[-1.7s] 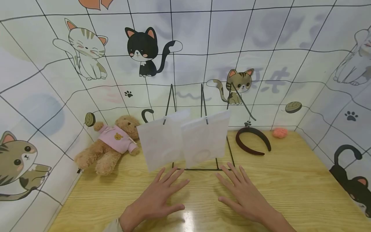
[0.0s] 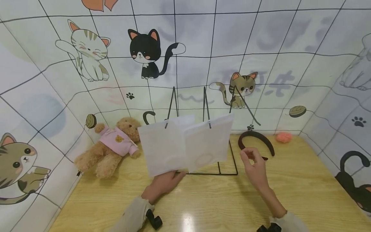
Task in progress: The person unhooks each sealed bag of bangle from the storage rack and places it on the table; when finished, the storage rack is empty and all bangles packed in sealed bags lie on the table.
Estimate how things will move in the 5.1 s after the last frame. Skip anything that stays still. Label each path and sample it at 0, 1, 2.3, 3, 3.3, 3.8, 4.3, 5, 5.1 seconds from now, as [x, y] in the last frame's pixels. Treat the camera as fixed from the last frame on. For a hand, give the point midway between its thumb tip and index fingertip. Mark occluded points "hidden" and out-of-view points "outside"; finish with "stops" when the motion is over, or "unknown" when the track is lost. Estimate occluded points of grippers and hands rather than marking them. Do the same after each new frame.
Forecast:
white sealed bangle bag: [208, 144] [208, 144] [210, 145] [207, 147] [205, 148] [210, 151] [208, 149] [211, 153] [211, 153]
right hand: [244, 153] [236, 132] [238, 126] [236, 128] [233, 131] [227, 130] [227, 130] [229, 132] [229, 134]

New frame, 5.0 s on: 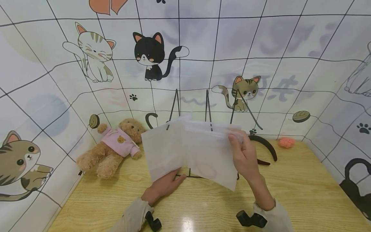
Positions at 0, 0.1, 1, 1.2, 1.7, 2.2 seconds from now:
white sealed bangle bag: [212, 155] [212, 156] [214, 166] [213, 168] [224, 183] [259, 197]
right hand: [231, 135] [231, 137] [229, 146] [226, 149] [243, 160] [285, 174]

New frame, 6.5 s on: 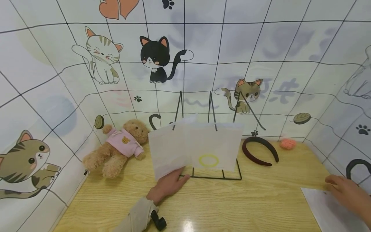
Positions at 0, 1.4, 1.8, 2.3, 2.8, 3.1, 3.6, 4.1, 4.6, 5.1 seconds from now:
sealed bag with yellow bangle: [215, 147] [215, 147] [215, 147] [216, 149] [216, 148] [216, 150] [215, 152] [217, 156] [222, 161] [222, 164]

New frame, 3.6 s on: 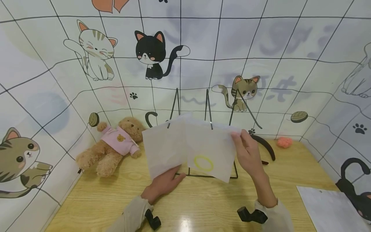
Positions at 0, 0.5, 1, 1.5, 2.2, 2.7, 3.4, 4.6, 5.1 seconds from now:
sealed bag with yellow bangle: [212, 150] [213, 154] [218, 159] [218, 163] [225, 180] [247, 205] [260, 208] hidden hidden
right hand: [235, 137] [237, 139] [238, 140] [238, 144] [248, 157] [273, 177] [277, 182] unknown

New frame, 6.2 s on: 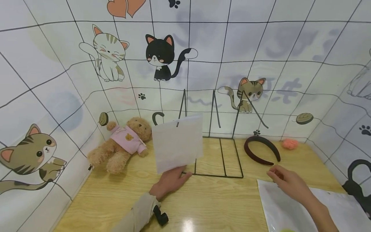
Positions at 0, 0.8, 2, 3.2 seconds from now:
right hand: [270, 174] [217, 153] [209, 127] [199, 134]

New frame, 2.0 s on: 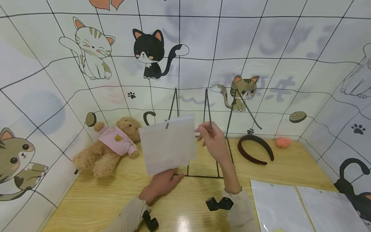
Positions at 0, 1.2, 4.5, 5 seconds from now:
sealed bag with clear bangle: [169, 145] [168, 148] [195, 194] [206, 195]
right hand: [201, 128] [190, 135] [213, 181] [231, 178]

